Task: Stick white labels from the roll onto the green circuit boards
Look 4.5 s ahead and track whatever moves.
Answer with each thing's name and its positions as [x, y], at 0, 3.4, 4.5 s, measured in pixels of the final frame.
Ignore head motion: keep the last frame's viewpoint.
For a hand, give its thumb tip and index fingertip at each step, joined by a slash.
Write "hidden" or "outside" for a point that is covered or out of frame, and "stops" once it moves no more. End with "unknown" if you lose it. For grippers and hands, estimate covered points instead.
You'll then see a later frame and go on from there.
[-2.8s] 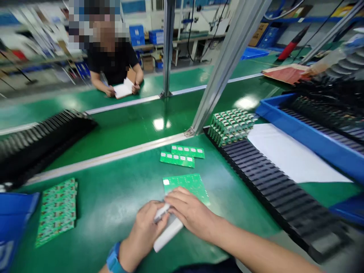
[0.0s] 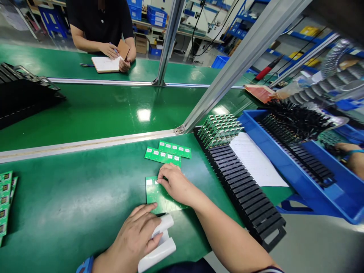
white label roll: [160, 240] [142, 222] [159, 228]
right hand: [159, 180]/[159, 182] [146, 209]/[143, 214] [168, 178]/[169, 181]

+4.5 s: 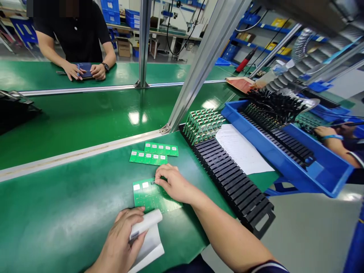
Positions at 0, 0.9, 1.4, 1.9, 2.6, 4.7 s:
white label roll: [147, 235] [147, 234] [147, 233] [146, 226] [133, 239] [132, 228]
left hand: [141, 226]/[145, 222] [141, 225]/[144, 222] [141, 228]/[144, 221] [143, 228]/[140, 220] [132, 219]/[123, 204] unknown
right hand: [156, 180]/[157, 184] [157, 181]/[156, 184] [156, 182]/[155, 184] [151, 179]/[154, 179] [132, 224]/[126, 221] [131, 218]/[130, 221]

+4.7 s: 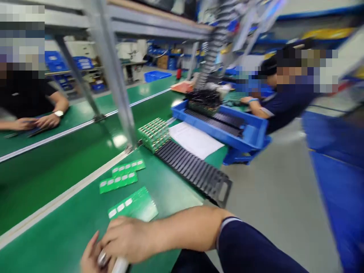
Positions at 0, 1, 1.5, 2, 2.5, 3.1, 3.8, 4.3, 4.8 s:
white label roll: [114, 263] [113, 272] outside outside outside outside [133, 262] stops
right hand: [111, 254]/[111, 258] [104, 257]/[108, 258] [103, 259]/[105, 261] [105, 263]/[109, 267] [102, 269]/[105, 272] [103, 262]/[104, 269] [138, 198]/[140, 200] stops

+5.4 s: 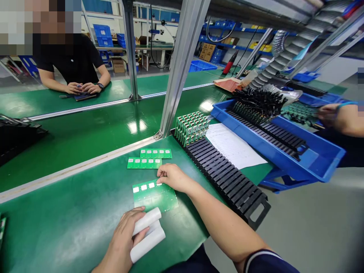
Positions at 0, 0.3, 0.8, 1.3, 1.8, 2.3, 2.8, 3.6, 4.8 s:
white label roll: [147, 233] [138, 229] [128, 237] [128, 244] [131, 241] [132, 239] [132, 234] [149, 245] [150, 241]
left hand: [144, 224]/[145, 216] [135, 221]/[132, 216] [131, 225]/[125, 213] [128, 226]/[130, 218] [130, 225]/[132, 217] [132, 223]/[133, 215] [134, 220]/[131, 212] [145, 231]/[150, 223] [147, 229]/[152, 221]
right hand: [158, 182]/[159, 178] [153, 186]/[151, 182] [139, 214]/[134, 213] [134, 218]/[130, 217] [137, 212]/[133, 212] [138, 211]/[137, 213] [138, 212]/[139, 212] [170, 175]/[172, 178] [167, 179]/[169, 181]

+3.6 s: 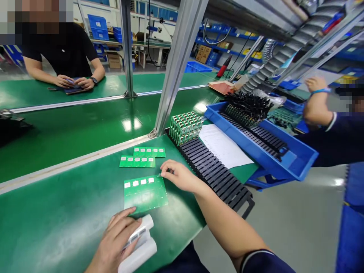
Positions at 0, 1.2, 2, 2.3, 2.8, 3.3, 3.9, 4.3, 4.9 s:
white label roll: [139, 244] [140, 240] [145, 235] [139, 231] [131, 226] [120, 219] [103, 220] [104, 253] outside
right hand: [162, 173]/[164, 177] [160, 177]/[161, 180] [158, 178]/[159, 177] [152, 178]/[158, 172] [151, 175]/[157, 173] [135, 175]/[139, 171] [122, 214]/[122, 194] [114, 253]/[109, 222] [129, 259]/[139, 248]

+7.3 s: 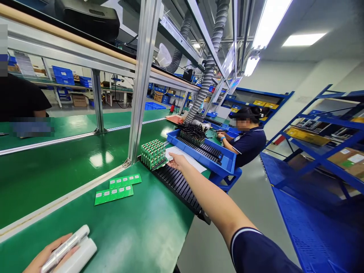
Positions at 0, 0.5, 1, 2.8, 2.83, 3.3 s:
white label roll: hidden hidden [72, 263] [127, 232] [133, 222] [141, 224]
green circuit board panel: hidden hidden hidden [42, 272] [61, 265] [95, 254]

